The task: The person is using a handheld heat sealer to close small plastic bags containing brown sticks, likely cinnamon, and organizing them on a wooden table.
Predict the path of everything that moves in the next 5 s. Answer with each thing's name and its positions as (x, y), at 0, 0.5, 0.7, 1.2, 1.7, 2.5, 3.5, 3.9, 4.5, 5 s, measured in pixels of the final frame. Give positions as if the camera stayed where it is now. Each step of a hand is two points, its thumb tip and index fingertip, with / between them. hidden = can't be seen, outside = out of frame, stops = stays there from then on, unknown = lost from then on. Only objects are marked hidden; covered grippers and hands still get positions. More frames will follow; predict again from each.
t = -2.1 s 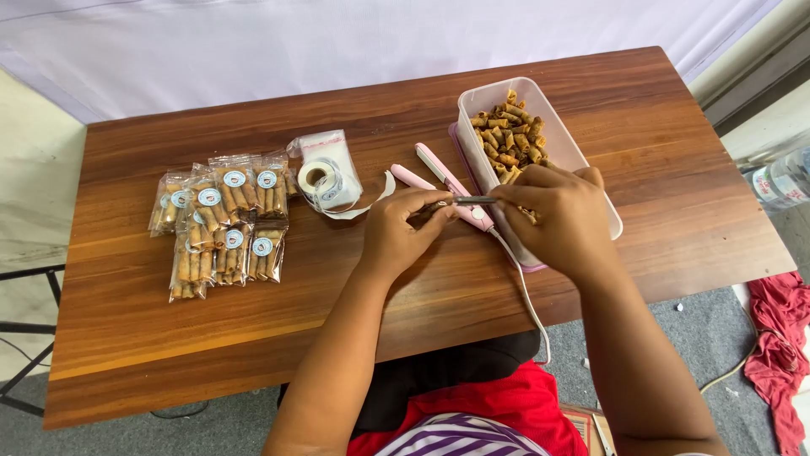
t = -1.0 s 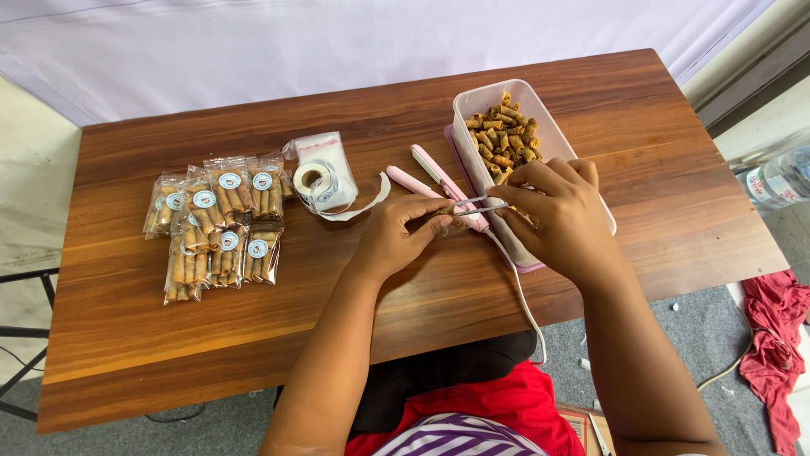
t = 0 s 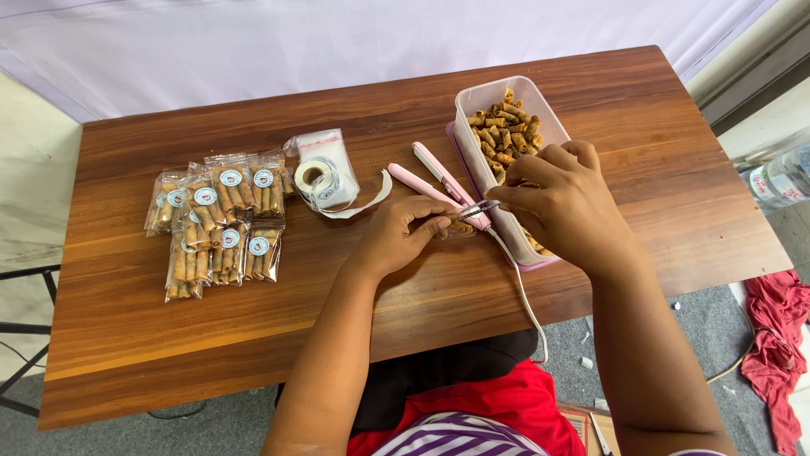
small metal tongs: (482, 206) (480, 207) (478, 204) (545, 164) (513, 172) (534, 183) (470, 179) (474, 177) (469, 191) (476, 183)
small clear plastic bag of snack rolls: (453, 224) (454, 224) (455, 222) (443, 200) (429, 191) (425, 184) (427, 198) stops
left hand: (452, 220)/(457, 212) (457, 216)/(462, 209) (452, 213)/(457, 206) (437, 197)/(443, 180) (418, 184)/(421, 171) (424, 190)/(418, 162) (433, 211)/(435, 182) (433, 210)/(435, 181) (435, 210)/(438, 186) (432, 202)/(434, 185)
right hand: (496, 204)/(504, 200) (493, 202)/(498, 201) (493, 198)/(496, 199) (542, 183)/(551, 156) (505, 182)/(506, 168) (536, 204)/(549, 186) (490, 179)/(485, 172) (494, 179)/(485, 173) (490, 189)/(484, 183) (492, 188)/(485, 175)

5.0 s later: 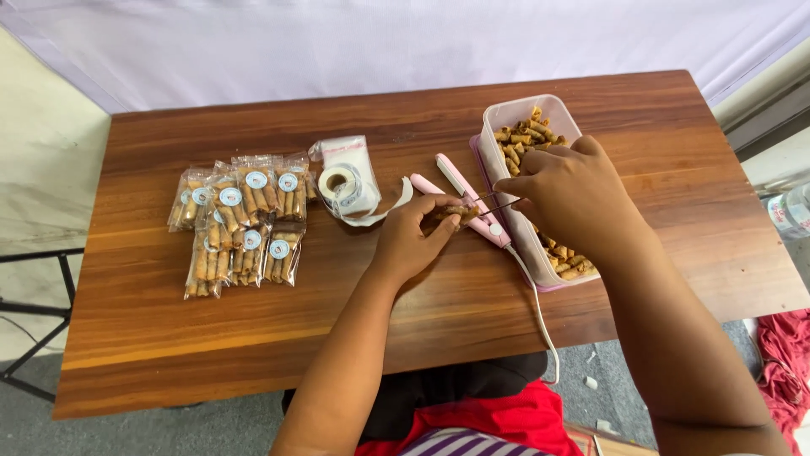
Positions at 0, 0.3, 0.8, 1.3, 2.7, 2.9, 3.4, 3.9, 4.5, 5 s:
left hand: (457, 217)/(459, 201) (455, 217)/(459, 201) (459, 223)/(465, 207) (461, 227)/(466, 213) (465, 228)/(467, 207) (467, 229)/(469, 208) (469, 229)/(469, 206) (465, 223)/(464, 205) stops
right hand: (517, 207)/(511, 194) (515, 216)/(512, 189) (538, 204)/(520, 201) (518, 217)/(514, 206) (522, 209)/(520, 203) (517, 208)/(514, 205) (511, 218)/(509, 212) (513, 212)/(512, 202) (521, 206)/(520, 200) (528, 207)/(524, 201)

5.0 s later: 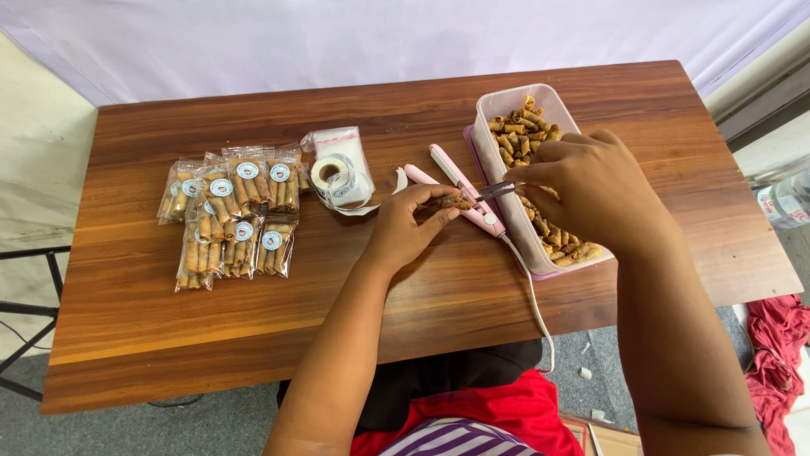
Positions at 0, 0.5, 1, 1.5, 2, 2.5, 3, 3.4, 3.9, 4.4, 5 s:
small metal tongs: (496, 191) (493, 198) (489, 196) (489, 195) (485, 190) (487, 192) (487, 192) (485, 189) (470, 192) (473, 194) (481, 197)
small clear plastic bag of snack rolls: (451, 203) (450, 207) (449, 202) (451, 200) (445, 196) (447, 195) (444, 197) stops
right hand: (523, 193)/(519, 187) (516, 201)/(511, 193) (510, 199)/(504, 191) (509, 199)/(507, 190) (511, 194)/(506, 185) (505, 198)/(501, 187) (506, 198)/(506, 190) (506, 198)/(498, 183) (492, 197)/(486, 187) (494, 202)/(492, 195) (509, 201)/(504, 195)

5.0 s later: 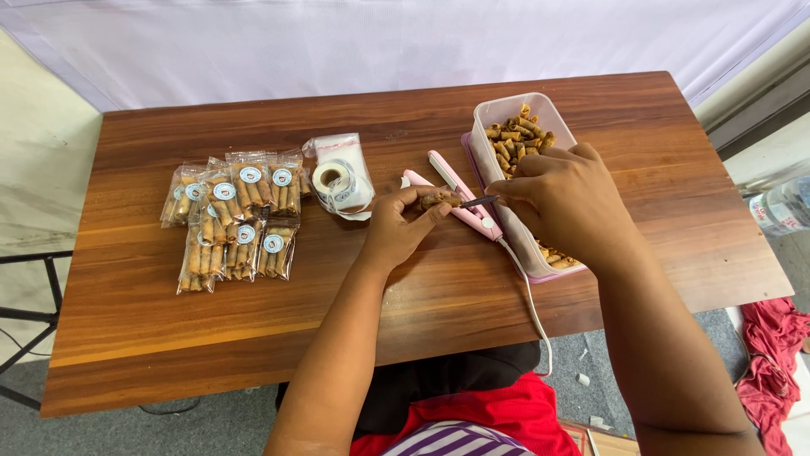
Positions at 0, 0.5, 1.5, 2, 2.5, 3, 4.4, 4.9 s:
small clear plastic bag of snack rolls: (438, 199) (440, 202) (444, 206) (442, 206) (443, 206) (447, 204) stops
left hand: (455, 203)/(452, 192) (455, 208)/(452, 194) (461, 216)/(459, 201) (459, 215)/(457, 203) (460, 213)/(457, 202) (468, 210)/(459, 202) (470, 224)/(462, 201) (469, 225)/(462, 201)

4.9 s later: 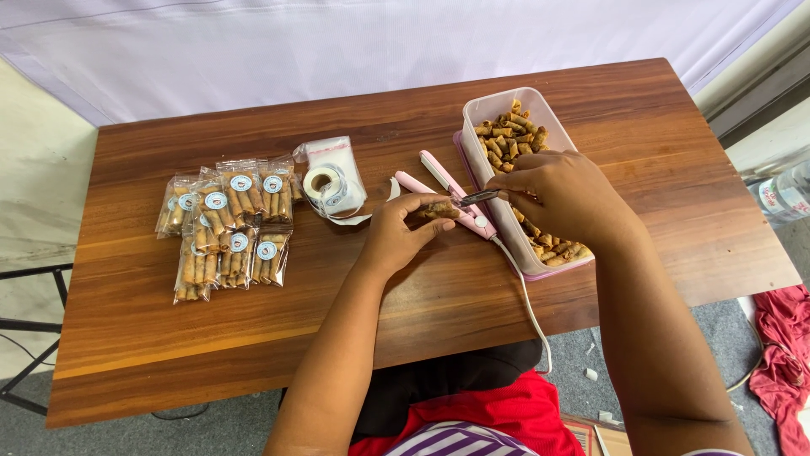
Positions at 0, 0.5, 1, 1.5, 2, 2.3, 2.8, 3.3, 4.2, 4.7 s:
small metal tongs: (481, 196) (473, 205) (470, 200) (475, 201) (476, 200) (474, 202) (475, 203) (477, 202) (473, 201) (464, 201)
left hand: (457, 225)/(450, 201) (454, 225)/(448, 200) (457, 227)/(451, 198) (448, 210)/(450, 196) (450, 210)/(449, 197) (448, 210)/(447, 201) (451, 211)/(449, 202) (447, 208)/(449, 198) (453, 212)/(452, 198) (450, 214)/(448, 207)
right hand: (501, 194)/(497, 190) (493, 206)/(494, 203) (496, 203)/(491, 195) (495, 203)/(489, 195) (497, 202)/(494, 195) (497, 205)/(490, 199) (498, 206)/(494, 198) (502, 206)/(495, 198) (497, 204)/(498, 199) (486, 200)/(486, 198)

